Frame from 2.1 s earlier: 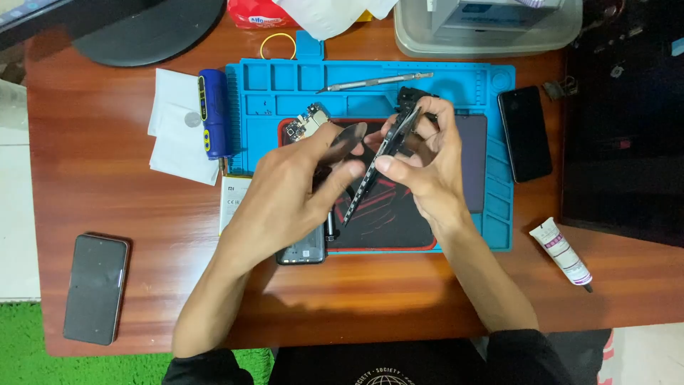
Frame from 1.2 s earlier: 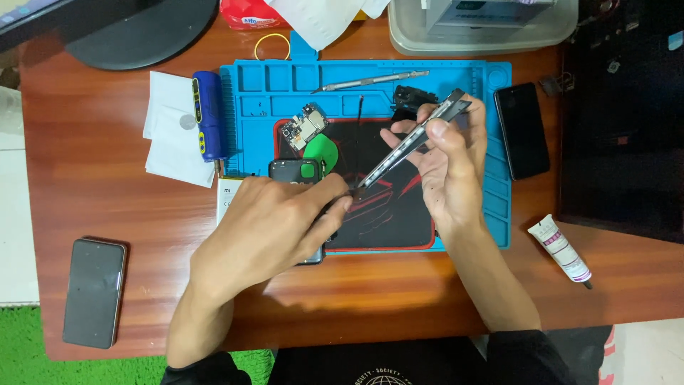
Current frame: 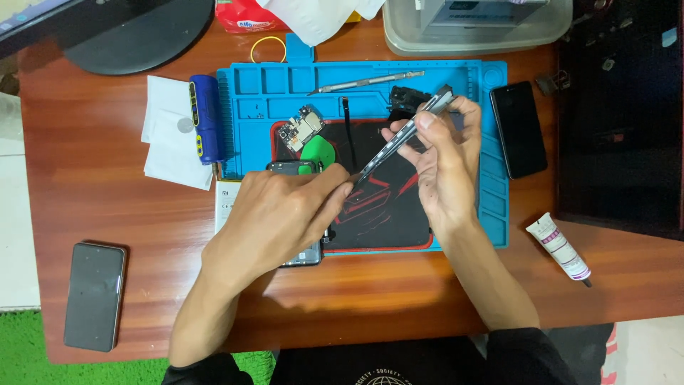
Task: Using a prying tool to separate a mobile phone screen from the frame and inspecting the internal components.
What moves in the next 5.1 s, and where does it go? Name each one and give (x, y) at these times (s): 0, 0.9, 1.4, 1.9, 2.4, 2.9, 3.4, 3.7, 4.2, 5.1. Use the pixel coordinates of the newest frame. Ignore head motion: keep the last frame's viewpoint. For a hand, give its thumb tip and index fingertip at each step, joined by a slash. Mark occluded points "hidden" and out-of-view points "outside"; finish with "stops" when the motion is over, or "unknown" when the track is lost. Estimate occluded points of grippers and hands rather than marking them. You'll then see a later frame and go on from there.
phone screen and frame assembly: (402, 139) (412, 126) (439, 126) (434, 133) (434, 129) (432, 131) (434, 131) (426, 142) (423, 153) (416, 153)
flat metal prying tool: (347, 183) (318, 147) (325, 160) (348, 182) (350, 173) (352, 173) (355, 160) (356, 153) (345, 178) (349, 165)
left hand: (343, 188)/(331, 192) (346, 160)/(342, 164) (335, 162)/(338, 182) (351, 188)/(350, 190) (350, 184)/(351, 179) (349, 182)/(350, 179) (358, 167)/(345, 180) (345, 162)/(349, 167) (343, 178)/(355, 188) (344, 173)/(348, 181)
right hand: (422, 118)/(443, 105) (496, 122)/(473, 67) (504, 129)/(412, 102) (497, 132)/(405, 112) (495, 127)/(407, 104) (493, 129)/(404, 105) (490, 143)/(396, 103) (485, 144)/(412, 98) (482, 147)/(437, 97) (459, 154)/(423, 102)

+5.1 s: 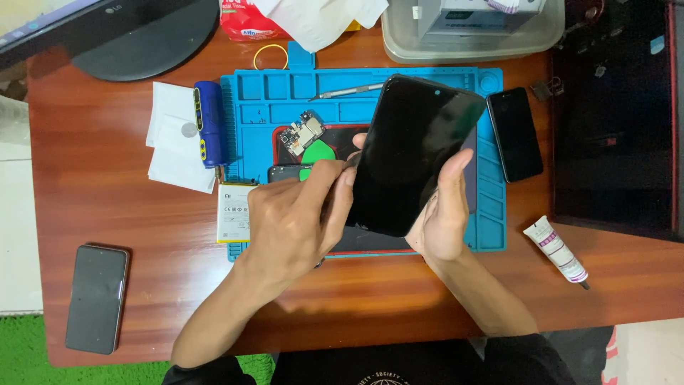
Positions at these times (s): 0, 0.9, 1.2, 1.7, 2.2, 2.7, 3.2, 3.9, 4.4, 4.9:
phone screen and frame assembly: (413, 155) (427, 139) (433, 137) (426, 138) (426, 137) (441, 134) (466, 134) (472, 134) stops
flat metal prying tool: (348, 166) (355, 173) (357, 177) (353, 184) (355, 184) (357, 184) (365, 179) stops
left hand: (343, 174)/(347, 181) (357, 182)/(349, 186) (359, 188)/(350, 192) (353, 195)/(341, 202) (357, 195)/(344, 207) (369, 186)/(349, 209) (378, 173)/(380, 198) (381, 176)/(385, 207) (378, 182)/(374, 216) (368, 186)/(364, 203)
right hand: (454, 155)/(419, 106) (486, 131)/(402, 101) (492, 126)/(409, 97) (482, 125)/(405, 97) (482, 122)/(409, 95) (501, 128)/(441, 90) (528, 141)/(470, 89) (534, 143)/(473, 92) (534, 139)/(470, 92) (533, 142)/(443, 102)

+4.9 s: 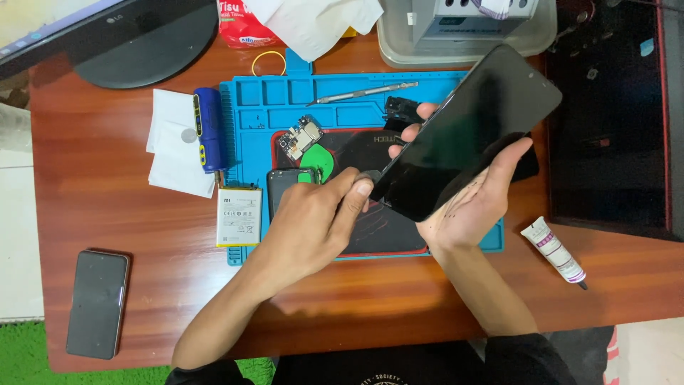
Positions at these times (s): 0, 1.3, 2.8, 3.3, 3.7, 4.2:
phone screen and frame assembly: (466, 133) (422, 145) (416, 162) (417, 164) (437, 158) (444, 153)
flat metal prying tool: (364, 181) (353, 180) (385, 196) (377, 196) (374, 215) (381, 213)
left hand: (365, 188)/(362, 206) (353, 186)/(342, 193) (382, 204)/(377, 204) (368, 204)/(369, 203) (373, 220)/(367, 223) (377, 221)/(371, 220)
right hand: (526, 144)/(437, 106) (477, 136)/(398, 115) (400, 175)/(462, 111) (410, 162)/(474, 100) (435, 156)/(499, 98) (438, 154)/(513, 100)

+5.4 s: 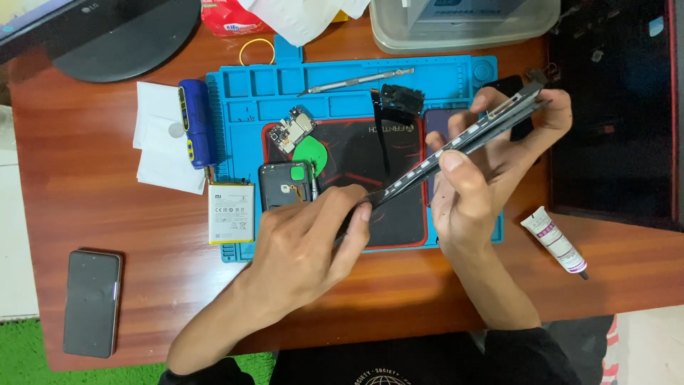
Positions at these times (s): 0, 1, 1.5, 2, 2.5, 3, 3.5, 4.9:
phone screen and frame assembly: (456, 147) (460, 148) (460, 142) (457, 139) (466, 140) (456, 137) (450, 137) (450, 124)
flat metal prying tool: (367, 201) (360, 208) (361, 202) (361, 186) (364, 190) (365, 186) (357, 179) (370, 197)
left hand: (365, 208)/(361, 205) (353, 216)/(346, 221) (353, 210)/(349, 213) (338, 188)/(350, 193) (357, 200)/(360, 195) (354, 198)/(358, 199) (353, 193)/(356, 196) (357, 203)/(362, 205)
right hand: (446, 149)/(539, 98) (469, 147)/(550, 98) (465, 142)/(553, 97) (448, 131)/(548, 101) (481, 134)/(557, 105) (474, 123)/(542, 97) (452, 123)/(535, 94) (392, 184)/(500, 91)

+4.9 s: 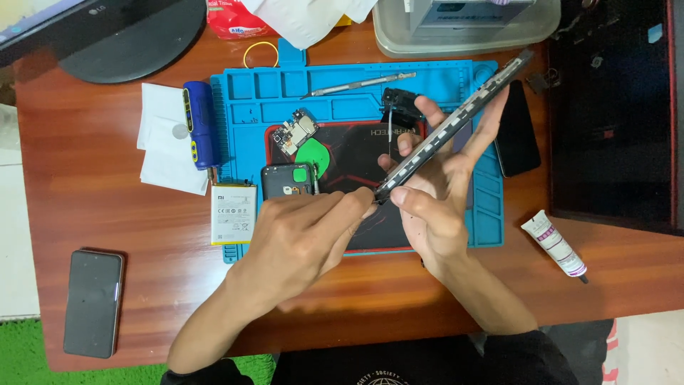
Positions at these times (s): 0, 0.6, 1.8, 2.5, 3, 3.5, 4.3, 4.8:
phone screen and frame assembly: (453, 127) (461, 130) (459, 124) (461, 125) (466, 129) (474, 128) (495, 145) (487, 141)
flat metal prying tool: (373, 199) (382, 199) (382, 193) (384, 192) (390, 194) (387, 196) (382, 195) (381, 193)
left hand: (361, 204)/(365, 206) (371, 211)/(369, 210) (384, 204)/(374, 186) (385, 204)/(378, 185) (389, 202)/(386, 193) (384, 207)/(374, 210) (384, 204)/(369, 222) (384, 203)/(373, 210)
right hand: (395, 186)/(502, 95) (408, 186)/(503, 100) (401, 165)/(516, 105) (405, 165)/(515, 104) (417, 165)/(509, 104) (419, 164)/(516, 109) (408, 161)/(559, 145) (404, 164)/(549, 141)

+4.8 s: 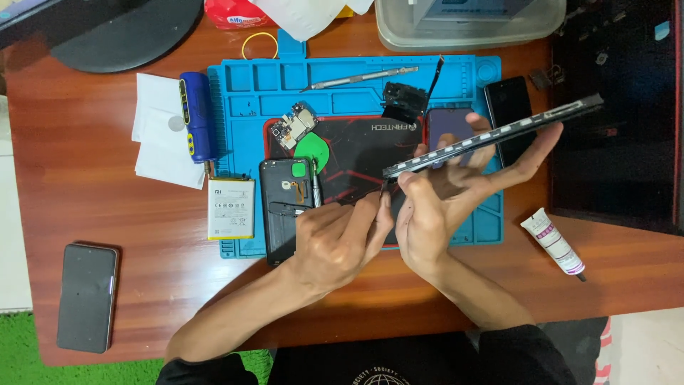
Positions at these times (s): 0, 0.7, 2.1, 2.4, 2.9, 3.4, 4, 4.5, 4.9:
phone screen and frame assembly: (492, 137) (492, 123) (479, 120) (472, 120) (458, 126) (378, 141) (360, 142) (345, 154) (370, 145)
flat metal prying tool: (383, 189) (389, 182) (385, 185) (384, 185) (377, 177) (337, 163) (330, 170) (326, 157) (343, 155)
left hand: (386, 199)/(374, 206) (388, 193)/(385, 187) (388, 188)/(375, 186) (388, 190)/(375, 188) (375, 184)/(369, 187) (375, 177)/(362, 156) (349, 179)/(346, 164) (338, 169)/(332, 165) (360, 166)/(357, 142)
right hand: (407, 160)/(554, 139) (421, 159)/(546, 117) (414, 159)/(532, 105) (411, 160)/(520, 102) (397, 168)/(509, 100) (343, 203)/(404, 101) (340, 209)/(379, 102) (337, 211)/(364, 100) (353, 195)/(394, 99)

